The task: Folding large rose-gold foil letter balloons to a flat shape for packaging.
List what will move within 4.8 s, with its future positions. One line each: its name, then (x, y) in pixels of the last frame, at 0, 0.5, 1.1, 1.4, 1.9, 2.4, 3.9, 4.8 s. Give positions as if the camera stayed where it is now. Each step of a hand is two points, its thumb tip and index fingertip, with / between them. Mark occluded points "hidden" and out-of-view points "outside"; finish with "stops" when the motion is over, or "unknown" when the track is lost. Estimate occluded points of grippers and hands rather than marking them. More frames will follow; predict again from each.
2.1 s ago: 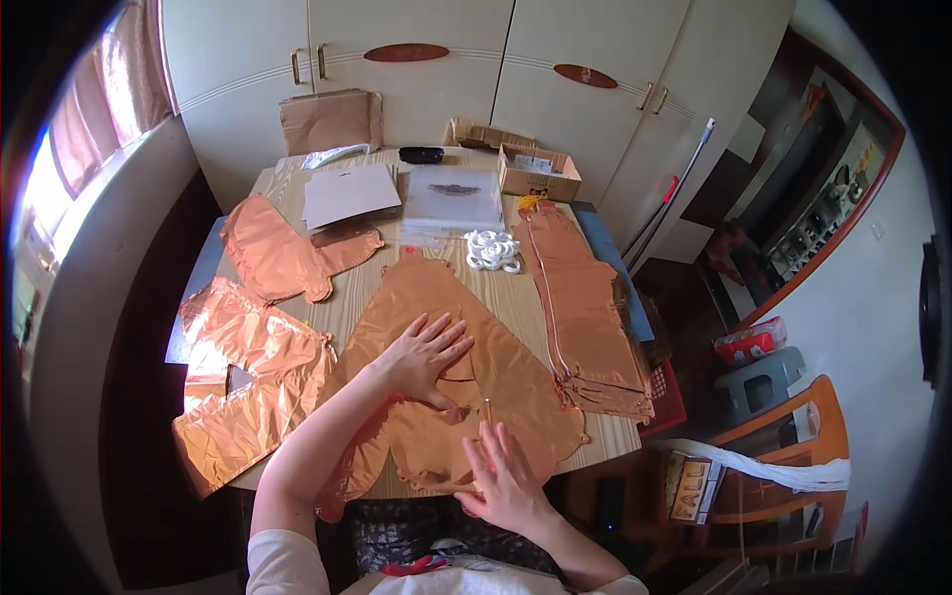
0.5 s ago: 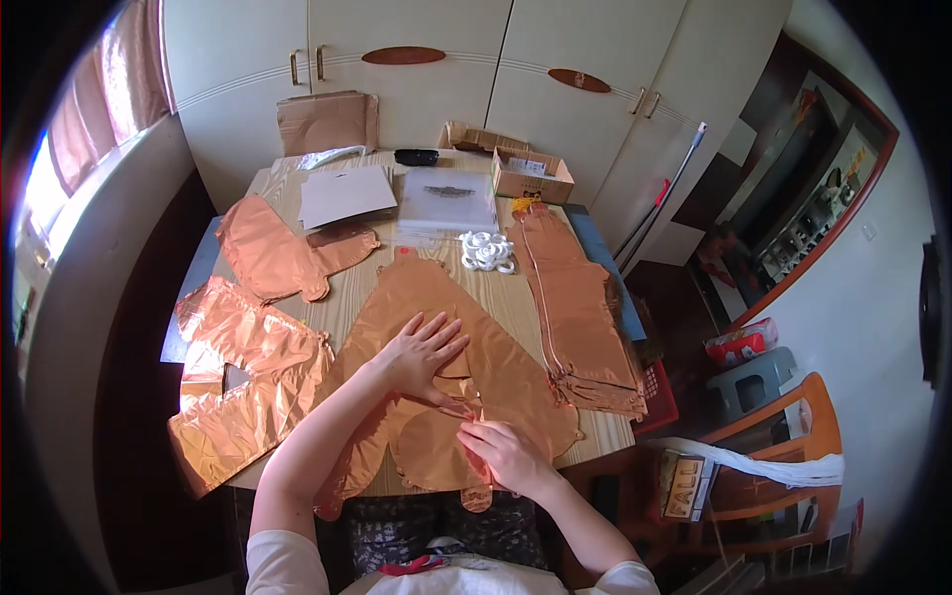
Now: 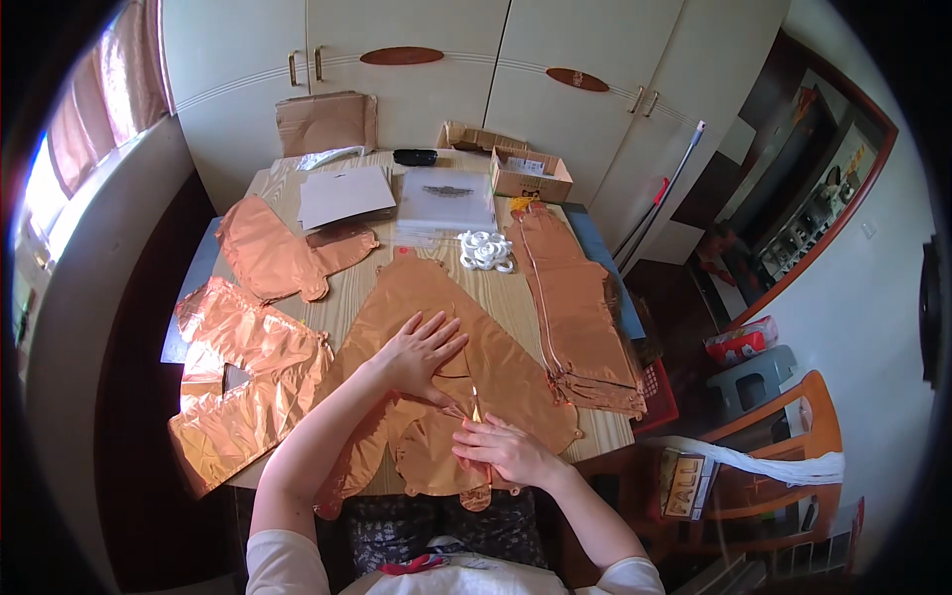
right hand: (483, 455)/(457, 448) (475, 461)/(477, 413) (477, 463)/(475, 409) (478, 452)/(474, 410) (481, 460)/(471, 399) (497, 489)/(480, 449) (546, 483)/(547, 479) (474, 459)/(474, 421)

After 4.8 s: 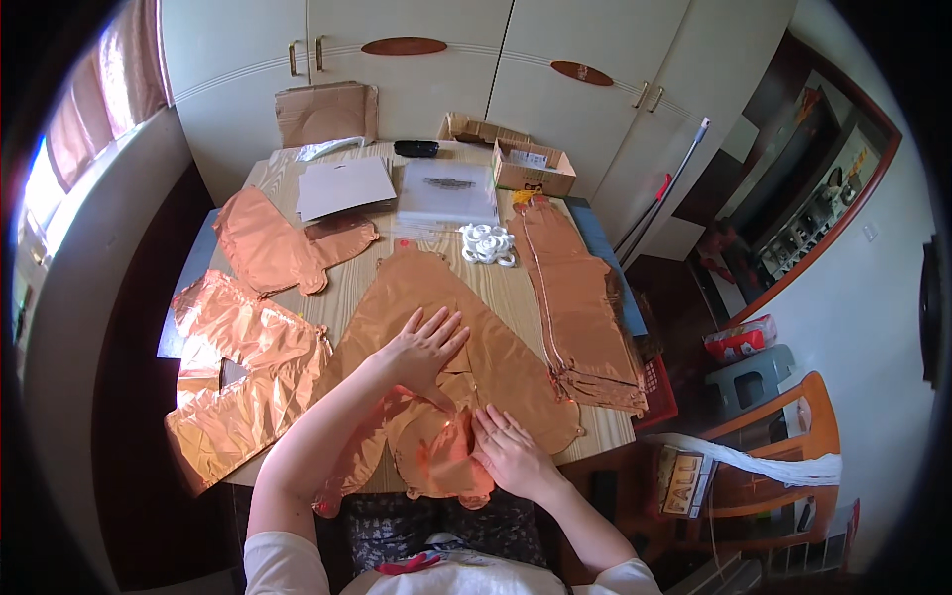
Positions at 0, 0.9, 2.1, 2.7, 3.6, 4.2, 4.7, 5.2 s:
rose-gold foil letter balloon bundle: (439, 375) (441, 377) (437, 376) (440, 380) (438, 376) (433, 368) (418, 364) (415, 368)
left hand: (448, 412)/(463, 326) (447, 414)/(464, 327) (464, 427)/(467, 362) (463, 429)/(468, 362) (462, 427)/(466, 359) (456, 422)/(460, 356) (433, 373)/(441, 351) (426, 357)/(429, 319)
right hand: (474, 456)/(474, 417) (470, 462)/(469, 422) (477, 428)/(475, 407) (482, 473)/(477, 431) (503, 451)/(504, 426) (552, 414)/(570, 416) (432, 444)/(438, 440) (433, 455)/(427, 432)

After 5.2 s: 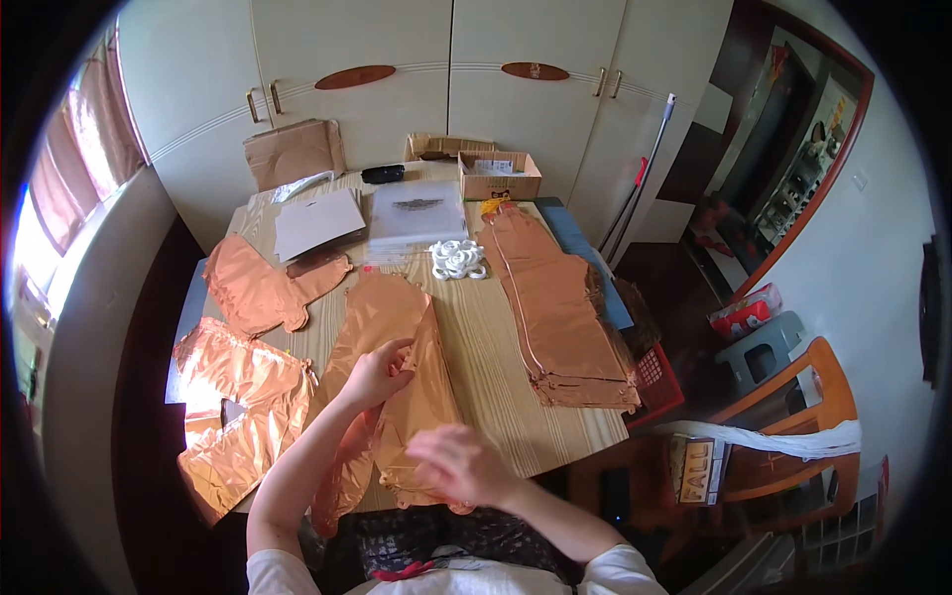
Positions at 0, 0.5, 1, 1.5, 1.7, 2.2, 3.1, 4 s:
left hand: (410, 377)/(410, 341) (412, 383)/(416, 346) (415, 388)/(422, 350) (422, 352)/(413, 320) (435, 321)/(420, 323) (424, 325)/(416, 320) (457, 426)/(459, 409) (450, 353)/(428, 318)
right hand: (419, 472)/(410, 450) (483, 423)/(462, 418) (482, 430)/(466, 424) (484, 429)/(469, 426) stops

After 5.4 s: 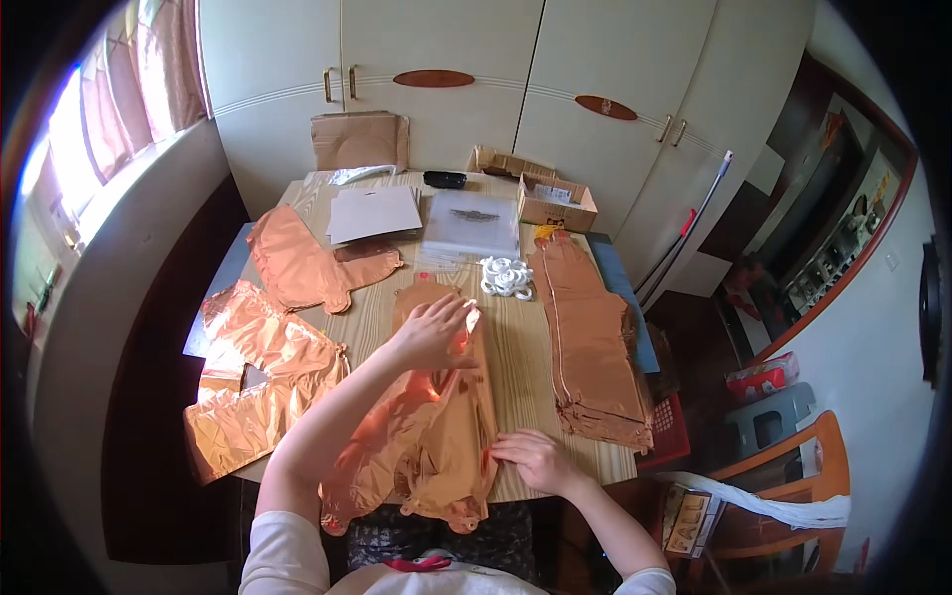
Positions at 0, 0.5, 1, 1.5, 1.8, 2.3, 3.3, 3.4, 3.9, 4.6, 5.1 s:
rose-gold foil letter balloon bundle: (424, 402) (425, 402) (439, 401) (445, 402) (444, 404) (425, 405) (425, 407) stops
left hand: (475, 363)/(468, 304) (385, 440)/(379, 380) (407, 437)/(406, 377) (426, 428)/(428, 373) (422, 430)/(421, 377) (406, 436)/(401, 386) (455, 423)/(464, 381) (450, 424)/(464, 384) (448, 425)/(461, 383) stops
right hand: (510, 456)/(496, 451) (480, 393)/(491, 364) (482, 389)/(499, 359) (481, 390)/(499, 358) (472, 393)/(493, 359) (443, 402)/(466, 359) (505, 493)/(506, 446) (506, 535)/(505, 497) (503, 511)/(499, 504) (495, 528)/(497, 510) (471, 415)/(473, 379)

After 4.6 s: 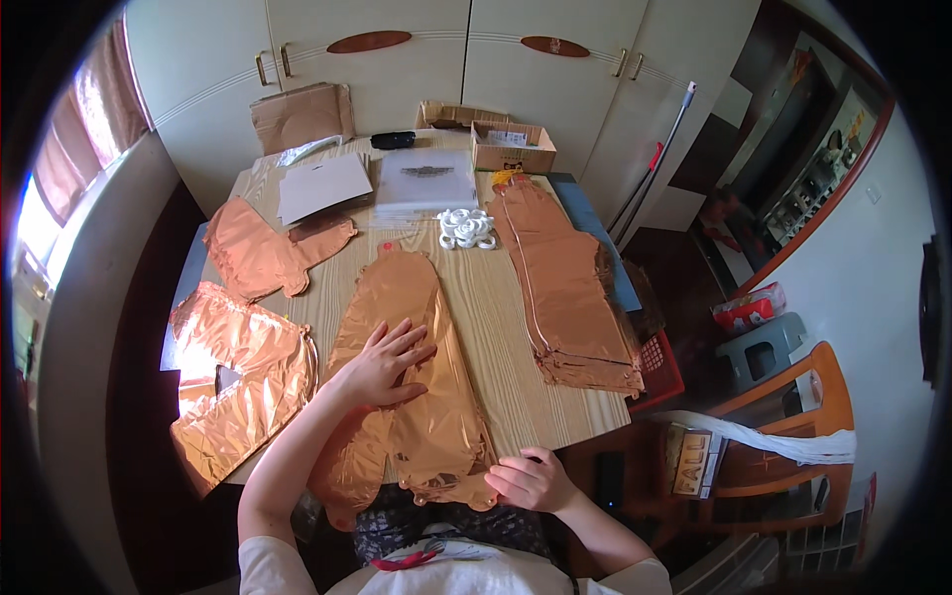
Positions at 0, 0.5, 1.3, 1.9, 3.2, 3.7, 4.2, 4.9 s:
left hand: (420, 391)/(430, 345) (421, 390)/(432, 344) (390, 344)/(375, 314) (392, 343)/(377, 313) (461, 477)/(453, 469) (467, 476)/(460, 456) (401, 390)/(381, 336) (402, 392)/(383, 331)
right hand: (490, 494)/(488, 475) (448, 377)/(444, 339) (442, 383)/(442, 341) (442, 385)/(442, 341) (450, 392)/(431, 346) (446, 402)/(422, 395) (449, 401)/(427, 401) (448, 401)/(432, 395)

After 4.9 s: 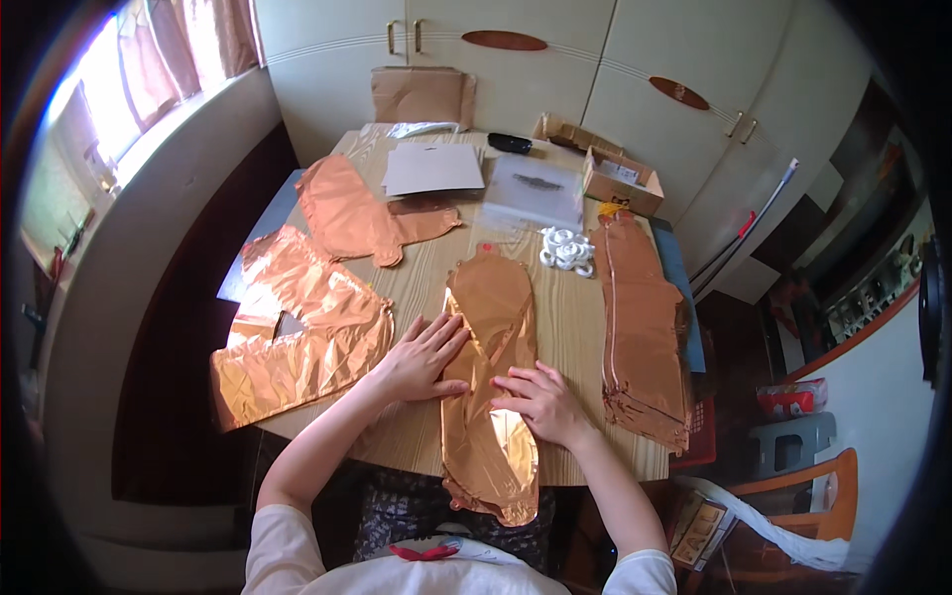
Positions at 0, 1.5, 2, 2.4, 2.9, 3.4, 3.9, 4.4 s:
left hand: (466, 390)/(464, 327) (454, 437)/(468, 353) (465, 388)/(456, 320) (482, 409)/(473, 341) (465, 368)/(454, 290) (463, 373)/(456, 290) (464, 376)/(457, 291) (469, 331)/(444, 271)
right hand: (507, 412)/(494, 402) (518, 407)/(509, 402) (516, 408)/(507, 403) (516, 407)/(505, 402) (516, 408)/(505, 403) (477, 408)/(458, 387) (467, 454)/(443, 426) (463, 473)/(445, 441)

